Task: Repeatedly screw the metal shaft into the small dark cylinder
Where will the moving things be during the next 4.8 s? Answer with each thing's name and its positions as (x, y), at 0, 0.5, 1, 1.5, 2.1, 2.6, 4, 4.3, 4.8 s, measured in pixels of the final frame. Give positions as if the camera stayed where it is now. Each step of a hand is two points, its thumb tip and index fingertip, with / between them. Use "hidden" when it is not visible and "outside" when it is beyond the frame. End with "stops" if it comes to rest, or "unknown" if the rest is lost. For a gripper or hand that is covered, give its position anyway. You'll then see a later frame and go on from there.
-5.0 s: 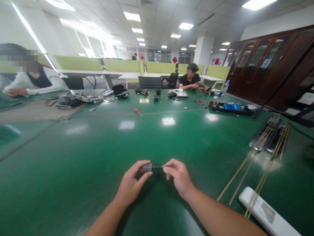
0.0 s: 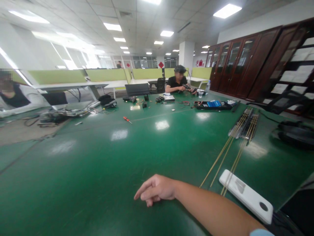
small dark cylinder: hidden hidden (116, 182) (143, 171) (144, 173) stops
metal shaft: hidden hidden (120, 173) (152, 167) (154, 171) stops
right hand: (140, 200)/(134, 200) (140, 202)/(134, 201) (140, 194)/(143, 192) (155, 168)/(159, 157) (153, 178)/(152, 172) (152, 176)/(152, 174) stops

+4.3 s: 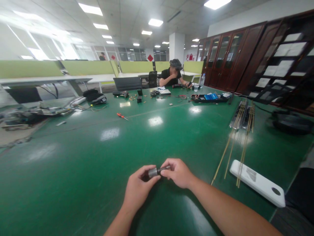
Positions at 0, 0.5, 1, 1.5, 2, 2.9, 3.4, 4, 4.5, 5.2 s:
left hand: (159, 175)/(156, 169) (158, 175)/(155, 167) (158, 174)/(155, 167) (157, 174)/(154, 166) (157, 174)/(154, 165) (156, 173)/(154, 164) stops

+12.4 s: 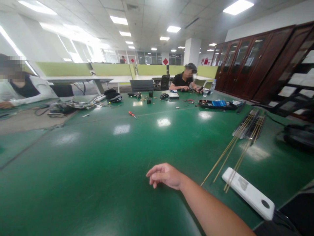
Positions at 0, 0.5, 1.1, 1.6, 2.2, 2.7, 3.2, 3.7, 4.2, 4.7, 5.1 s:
small dark cylinder: hidden (138, 166) (145, 169) stops
metal shaft: hidden (143, 159) (155, 166) stops
right hand: (151, 179)/(147, 177) (157, 169)/(155, 160) (157, 173)/(155, 162) (155, 172)/(153, 166) (154, 172)/(153, 167) (154, 172)/(152, 169) stops

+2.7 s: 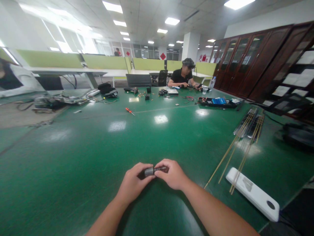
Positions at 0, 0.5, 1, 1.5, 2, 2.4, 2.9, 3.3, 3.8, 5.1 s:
small dark cylinder: (149, 172) (148, 172) (148, 171) (148, 171) (147, 171) (147, 171) (146, 170) (146, 171) (145, 168) (144, 167)
left hand: (153, 175)/(153, 168) (152, 175)/(152, 168) (152, 175)/(152, 167) (152, 174)/(152, 167) (152, 174)/(151, 167) (152, 175)/(151, 167) (151, 173)/(151, 166) (151, 174)/(151, 166) (151, 172)/(150, 165) (150, 170)/(149, 163)
right hand: (156, 174)/(154, 170) (156, 174)/(155, 171) (156, 173)/(155, 170) (156, 174)/(155, 170) (157, 173)/(156, 170) (157, 172)/(157, 170) (157, 170)/(157, 170) (157, 170)/(157, 169) (158, 168)/(158, 168) (160, 165)/(160, 166)

